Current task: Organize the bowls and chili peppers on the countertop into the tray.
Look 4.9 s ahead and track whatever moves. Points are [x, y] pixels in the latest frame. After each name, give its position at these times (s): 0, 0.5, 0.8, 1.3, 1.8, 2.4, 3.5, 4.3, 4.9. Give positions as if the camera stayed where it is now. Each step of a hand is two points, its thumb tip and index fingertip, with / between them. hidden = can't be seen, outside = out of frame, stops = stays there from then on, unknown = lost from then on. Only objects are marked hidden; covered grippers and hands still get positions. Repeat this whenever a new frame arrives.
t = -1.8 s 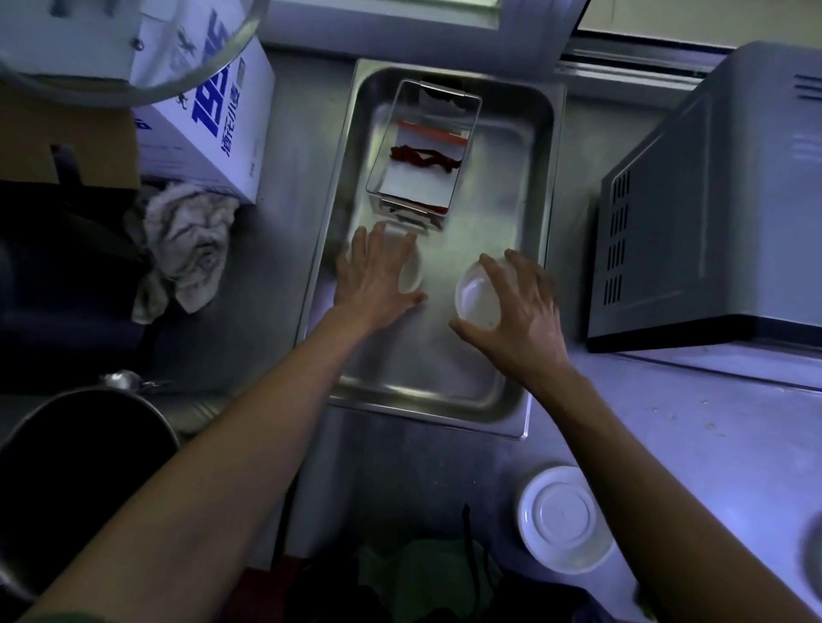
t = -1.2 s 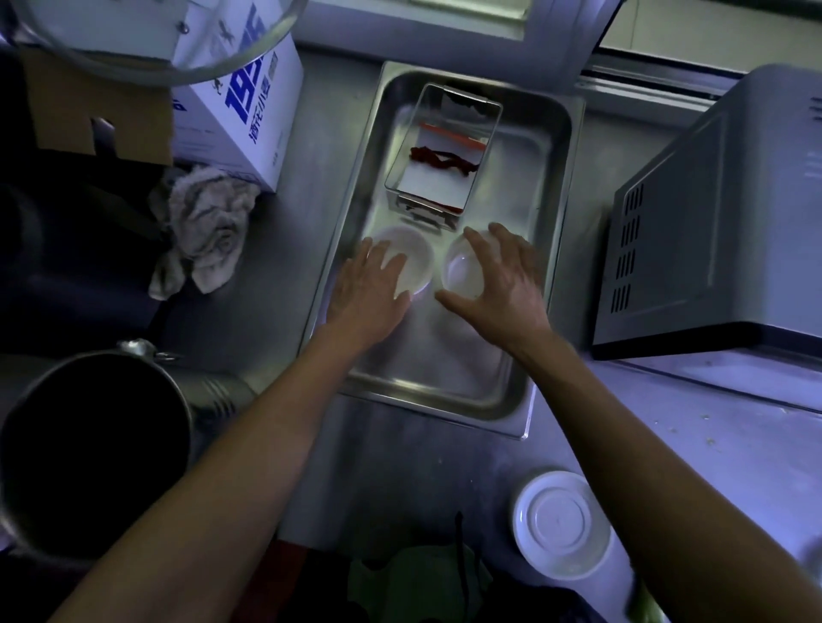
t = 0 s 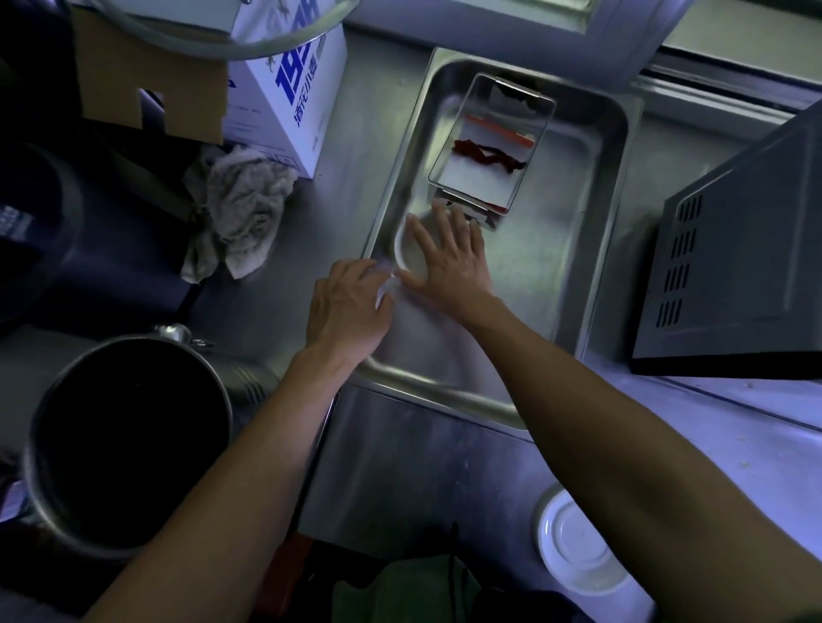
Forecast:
red chili pepper: hidden hidden [737, 609] [737, 609] [737, 609] [737, 609] [726, 621] outside outside
left hand: [380, 295]/[384, 278] [442, 365]/[438, 336] [530, 429]/[534, 395] [611, 553]/[635, 512] [589, 614]/[650, 544] [611, 610]/[662, 541] outside outside outside
right hand: [397, 271]/[415, 213] [488, 359]/[499, 315] [570, 433]/[585, 386] [636, 597]/[666, 562] outside outside outside outside outside

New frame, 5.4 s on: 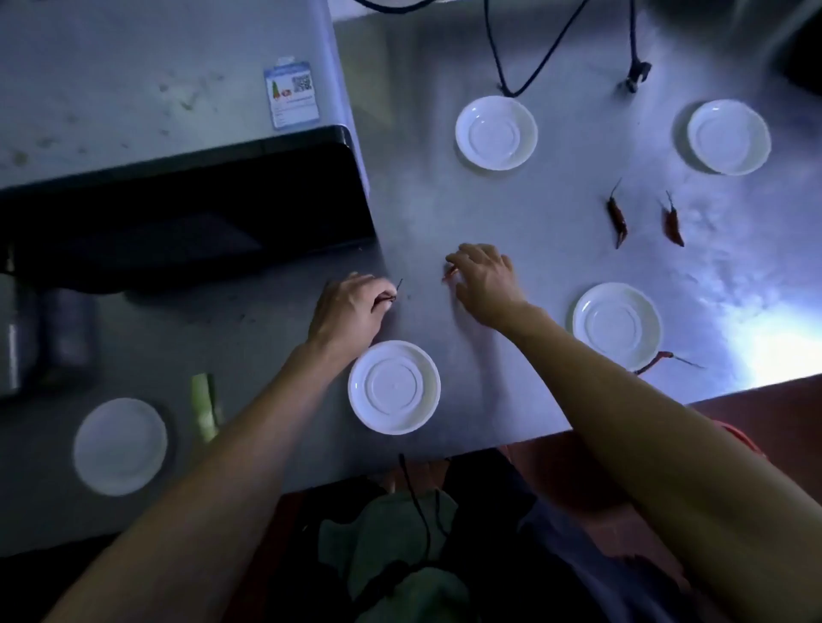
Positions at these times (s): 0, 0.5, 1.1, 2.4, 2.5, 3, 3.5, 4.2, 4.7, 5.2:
red chili pepper: [384, 298] [356, 329] [145, 496] outside outside outside outside outside stops
red chili pepper: [450, 271] [433, 280] [207, 423] outside outside outside outside outside outside outside
left hand: [384, 303]/[388, 300] [354, 341]/[363, 332] [134, 521]/[138, 504] outside outside outside outside outside outside outside
right hand: [461, 283]/[451, 264] [449, 282]/[444, 280] [209, 434]/[204, 430] outside outside outside outside outside outside outside

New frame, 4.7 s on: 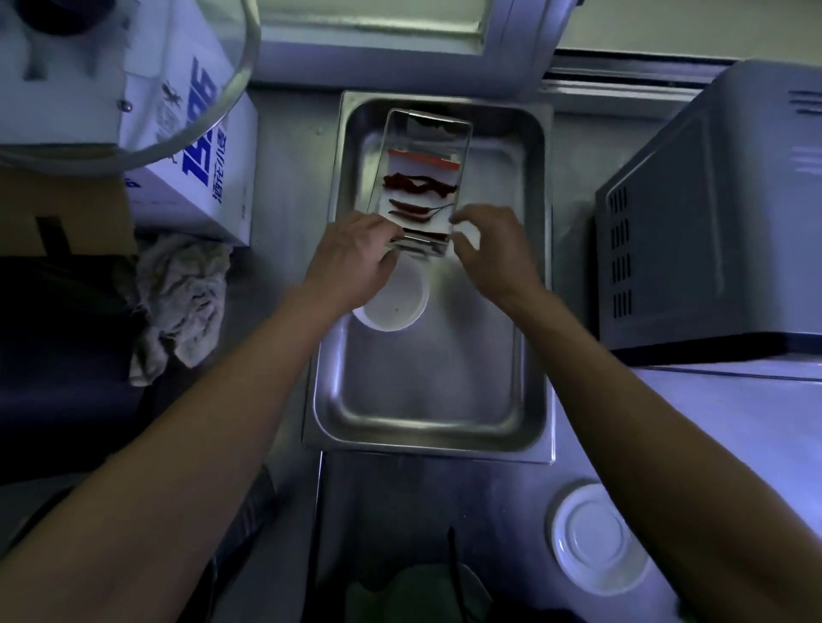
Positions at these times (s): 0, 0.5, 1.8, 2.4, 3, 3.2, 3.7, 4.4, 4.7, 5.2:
left hand: [392, 251]/[394, 234] [477, 388]/[470, 357] outside outside outside outside outside outside outside outside
right hand: [458, 235]/[452, 221] [535, 384]/[529, 352] outside outside outside outside outside outside outside outside

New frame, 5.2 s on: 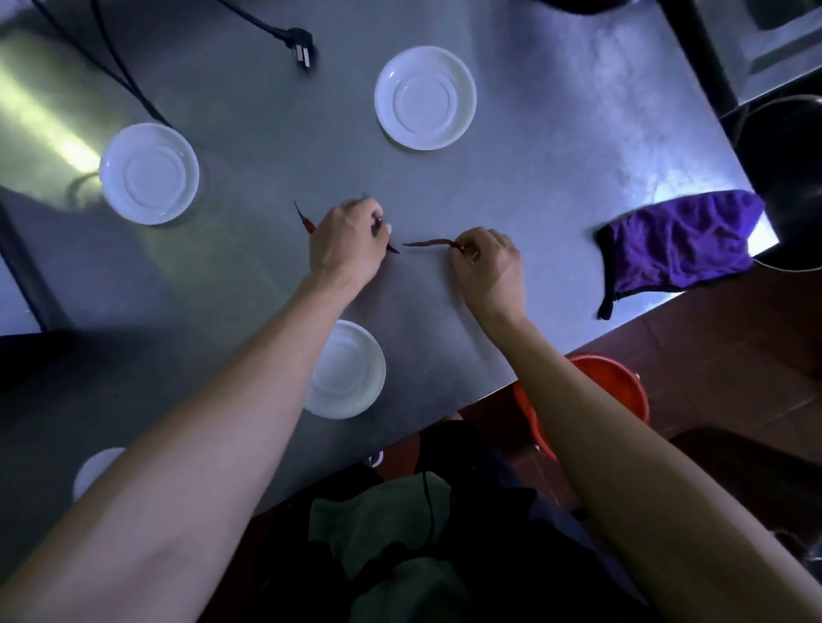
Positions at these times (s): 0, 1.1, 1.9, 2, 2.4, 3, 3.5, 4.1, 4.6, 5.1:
long thin red chili pepper: [434, 243] [284, 323] outside outside outside outside outside outside outside outside
short red chili pepper: [383, 236] [240, 339] outside outside outside outside outside outside outside outside
left hand: [385, 225]/[380, 222] [228, 358]/[234, 346] outside outside outside outside outside outside outside outside
right hand: [462, 250]/[460, 250] [315, 314]/[315, 310] outside outside outside outside outside outside outside outside

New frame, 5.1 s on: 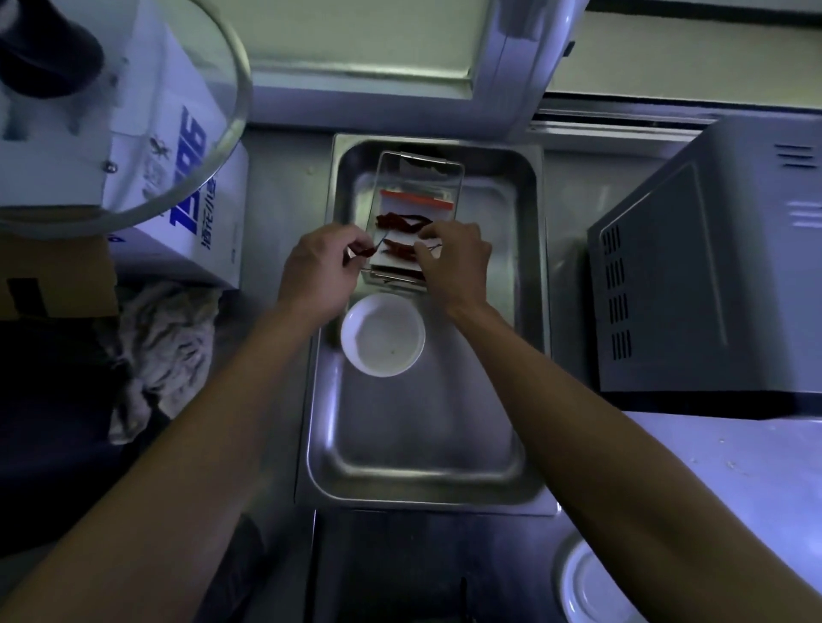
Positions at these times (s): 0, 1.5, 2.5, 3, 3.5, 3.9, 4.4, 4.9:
left hand: [360, 261]/[368, 245] [491, 428]/[480, 376] outside outside outside outside outside outside
right hand: [422, 243]/[421, 235] [540, 442]/[539, 393] outside outside outside outside outside outside

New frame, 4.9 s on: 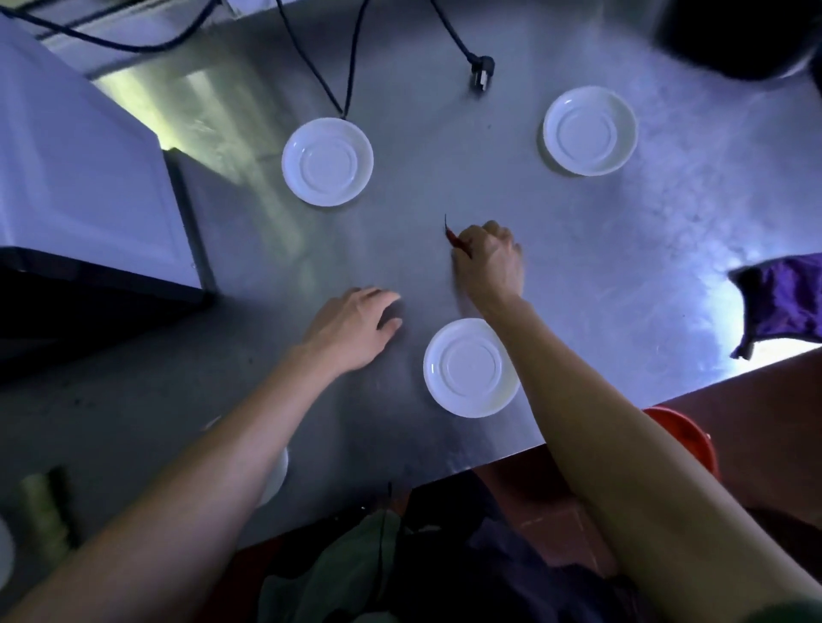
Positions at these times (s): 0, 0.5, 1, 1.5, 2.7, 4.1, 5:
red chili pepper: [457, 241] [377, 286] [220, 460] outside outside outside hidden
left hand: [396, 316]/[395, 294] [336, 361]/[333, 337] [175, 541]/[168, 501] outside outside outside outside
right hand: [462, 248]/[466, 249] [391, 291]/[392, 291] [231, 471]/[225, 460] outside outside outside outside

